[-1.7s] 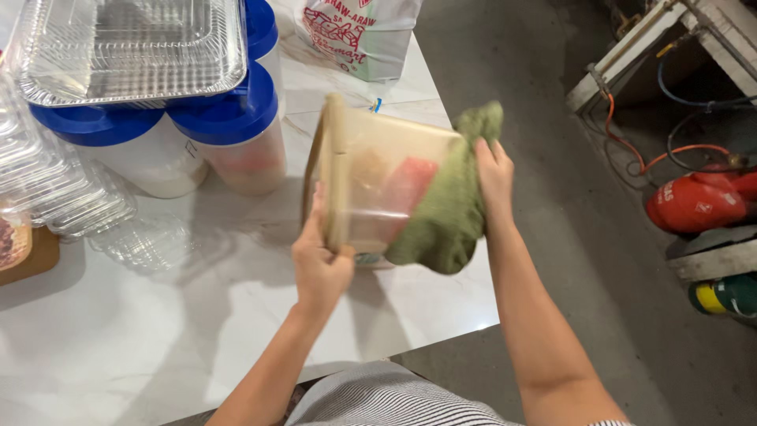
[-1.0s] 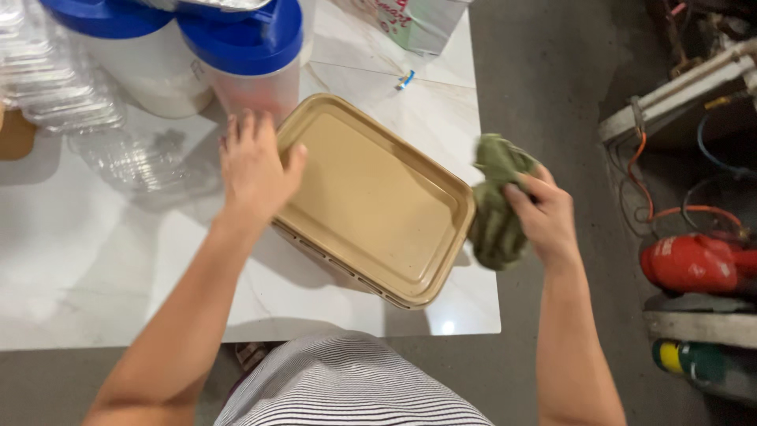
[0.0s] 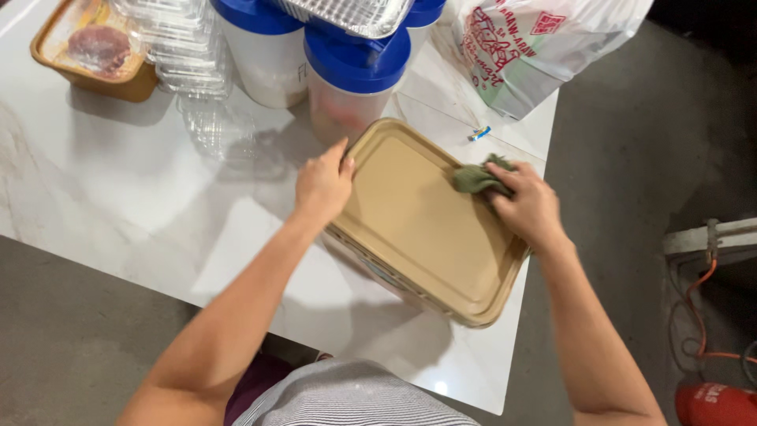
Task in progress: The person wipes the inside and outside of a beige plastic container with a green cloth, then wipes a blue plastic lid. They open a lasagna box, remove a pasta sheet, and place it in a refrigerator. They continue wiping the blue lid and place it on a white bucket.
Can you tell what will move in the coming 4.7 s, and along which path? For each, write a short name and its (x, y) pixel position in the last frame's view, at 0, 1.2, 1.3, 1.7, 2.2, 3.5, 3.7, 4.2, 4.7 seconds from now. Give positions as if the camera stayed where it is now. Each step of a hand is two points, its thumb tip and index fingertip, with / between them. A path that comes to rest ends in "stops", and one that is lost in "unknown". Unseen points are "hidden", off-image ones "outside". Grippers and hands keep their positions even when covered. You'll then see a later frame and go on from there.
plastic container with beige lid: (423, 225) (406, 202) (409, 202) (416, 198) (419, 196) (436, 205) (435, 206) (427, 200) (429, 201)
green cloth: (483, 178) (441, 176) (445, 178) (449, 170) (463, 171) (469, 184) (469, 180) (469, 180) (477, 179)
left hand: (351, 159)/(345, 138) (335, 186)/(328, 145) (335, 188)/(328, 149) (339, 185)/(332, 145) (333, 187)/(330, 144) (367, 112)/(381, 114) (369, 111)/(382, 113) (374, 123)/(379, 109) (367, 123)/(372, 112)
right hand: (496, 191)/(490, 162) (346, 144)/(344, 139) (353, 150)/(348, 141) (349, 152)/(343, 146) (361, 122)/(366, 122) (363, 165)/(361, 159) (367, 152)/(365, 146) (420, 259)/(409, 244) (440, 261)/(424, 249)

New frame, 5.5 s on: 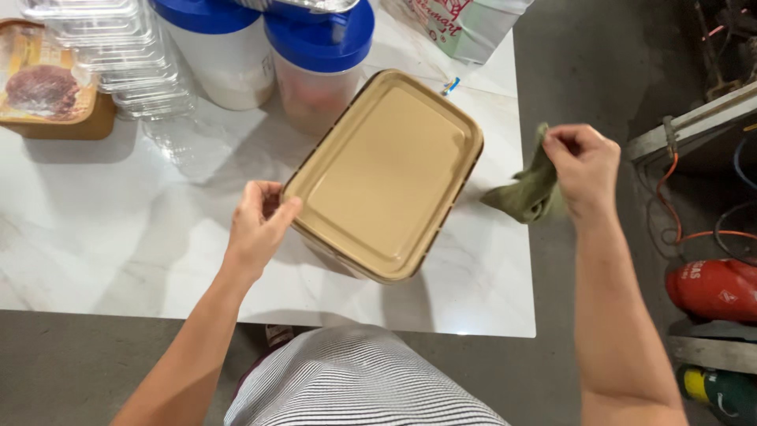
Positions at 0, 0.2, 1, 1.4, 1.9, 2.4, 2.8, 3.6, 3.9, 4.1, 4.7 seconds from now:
plastic container with beige lid: (384, 178) (370, 178) (354, 154) (358, 157) (354, 153) (353, 166) (380, 202) (382, 224) (388, 224) (393, 227) (350, 227)
green cloth: (530, 187) (464, 229) (404, 193) (414, 186) (394, 193) (425, 178) (437, 176) (463, 185) (454, 191) (432, 189) (418, 183)
left hand: (300, 199)/(283, 186) (314, 201)/(281, 155) (314, 194)/(296, 144) (312, 196)/(297, 148) (308, 199)/(293, 146) (311, 204)/(294, 158) (341, 202)/(303, 146) (340, 198)/(303, 135) (346, 205)/(305, 138) (341, 204)/(306, 136) (262, 198)/(245, 161)
right hand: (546, 136)/(545, 135) (465, 102)/(463, 101) (333, 143)/(330, 136) (337, 132)/(334, 128) (314, 153)/(319, 149) (363, 88)/(365, 85) (348, 132)/(343, 121) (394, 125)/(395, 122) (366, 135)/(366, 131) (324, 153)/(321, 152) (335, 190)/(327, 181)

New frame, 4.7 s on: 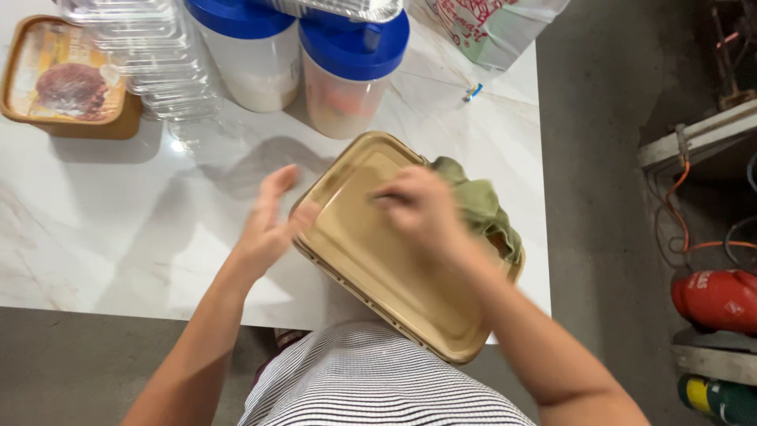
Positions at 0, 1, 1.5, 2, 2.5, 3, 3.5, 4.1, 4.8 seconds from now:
plastic container with beige lid: (405, 248) (400, 229) (390, 222) (396, 228) (391, 224) (407, 233) (447, 235) (456, 208) (451, 199)
green cloth: (475, 207) (455, 181) (445, 180) (468, 194) (440, 216) (506, 222) (485, 260) (460, 181) (470, 174)
left hand: (313, 213)/(291, 172) (335, 238)/(309, 175) (330, 235)/(300, 171) (349, 167)/(328, 132) (314, 181)/(283, 133) (325, 287)/(369, 251) (398, 236)/(391, 217) (410, 234)/(398, 218) (409, 231)/(396, 215)
right hand: (389, 209)/(381, 200) (356, 150)/(358, 150) (351, 151)/(352, 149) (518, 155)/(512, 151) (431, 179)/(479, 137) (535, 205)/(534, 188) (522, 268)/(532, 246) (450, 207)/(445, 181) (461, 197)/(455, 168)

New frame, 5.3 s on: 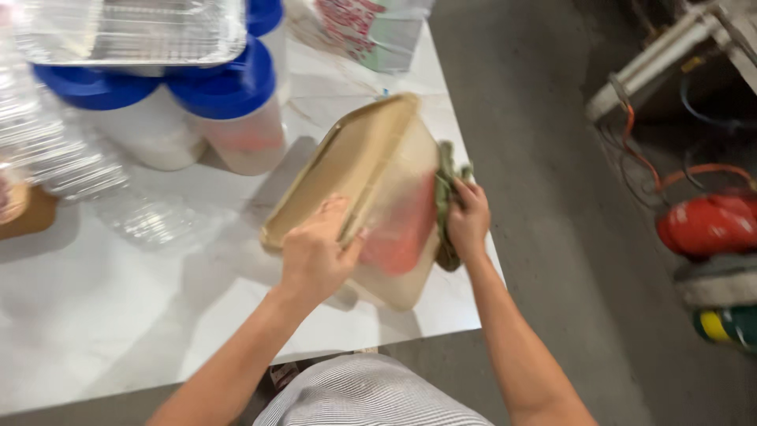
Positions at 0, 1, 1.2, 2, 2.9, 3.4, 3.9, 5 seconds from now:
plastic container with beige lid: (361, 201) (363, 214) (392, 251) (396, 241) stops
green cloth: (447, 207) (458, 170) (414, 179) (509, 242) (397, 219) stops
foil tray with clear lid: (132, 30) (132, 30) (132, 30) (132, 30) outside outside outside outside
left hand: (361, 232)/(347, 200) (294, 197)/(247, 175) (326, 193)/(295, 159) (306, 153)/(289, 143) outside outside/(49, 15) outside outside
right hand: (457, 197)/(455, 177) (451, 132)/(441, 132) (404, 156)/(390, 156) (507, 206)/(495, 210) (383, 112)/(385, 62) outside outside (74, 272)/(60, 253)

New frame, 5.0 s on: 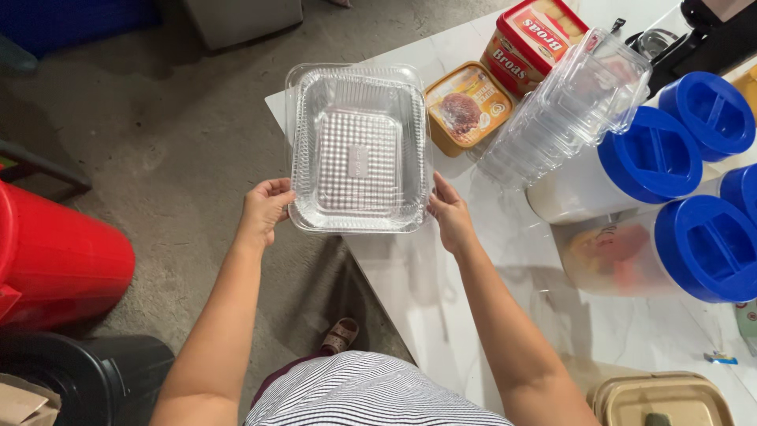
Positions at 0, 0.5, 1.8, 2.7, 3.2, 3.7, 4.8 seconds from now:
green cloth: (655, 419) (655, 419) (655, 419) (655, 350) (571, 344) (558, 298) (552, 324)
foil tray with clear lid: (357, 148) (363, 151) (539, 262) stops
cornstarch canister with blue lid: (668, 251) (668, 251) (701, 265) (559, 309) (524, 290) (524, 284) (531, 294)
left hand: (294, 192)/(291, 185) (294, 186)/(292, 176) (716, 304)/outside (566, 320)/(564, 239) (560, 262)/(571, 232) (544, 259)/(554, 228) (547, 262)/(562, 236)
right hand: (431, 196)/(434, 176) (429, 208)/(434, 190) outside (712, 402)/(729, 399) (604, 388)/(620, 380) (605, 302)/(618, 287) (620, 340)/(639, 340)

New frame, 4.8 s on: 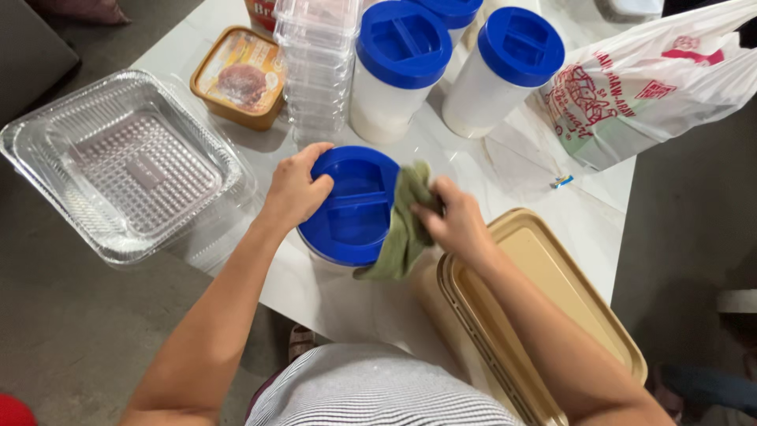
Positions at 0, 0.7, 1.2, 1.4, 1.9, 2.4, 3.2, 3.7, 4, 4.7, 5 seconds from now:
plastic container with beige lid: (535, 319) (535, 319) (535, 319) (535, 319) (535, 319) (535, 319) (514, 183) (498, 182) stops
green cloth: (402, 225) (403, 203) (386, 178) (346, 175) (563, 138) (509, 136) stops
cornstarch canister with blue lid: (351, 211) (351, 217) (375, 229) (362, 224) (322, 158) (326, 168) stops
maroon lasagna box: hidden hidden hidden hidden hidden hidden hidden (734, 74) (731, 78) outside outside
white plastic bag with red print: (639, 92) (639, 92) (639, 92) (639, 92) (639, 92) (639, 92) (639, 92) (687, 90) (671, 95) stops
left hand: (325, 176)/(329, 145) (335, 184)/(300, 129) (357, 200)/(338, 174) (346, 196)/(328, 180) (302, 133)/(277, 116) (446, 221)/(454, 183) (519, 201)/(521, 176) (533, 199)/(531, 175) (536, 196)/(535, 172) (541, 196)/(541, 173) (568, 212)/(557, 177)
right hand: (420, 206)/(433, 197) (418, 177)/(421, 164) (363, 176)/(352, 159) (331, 170)/(329, 154) (629, 133)/(646, 125) (619, 401)/(638, 405) (674, 142)/(698, 119) outside (722, 113)/outside outside outside

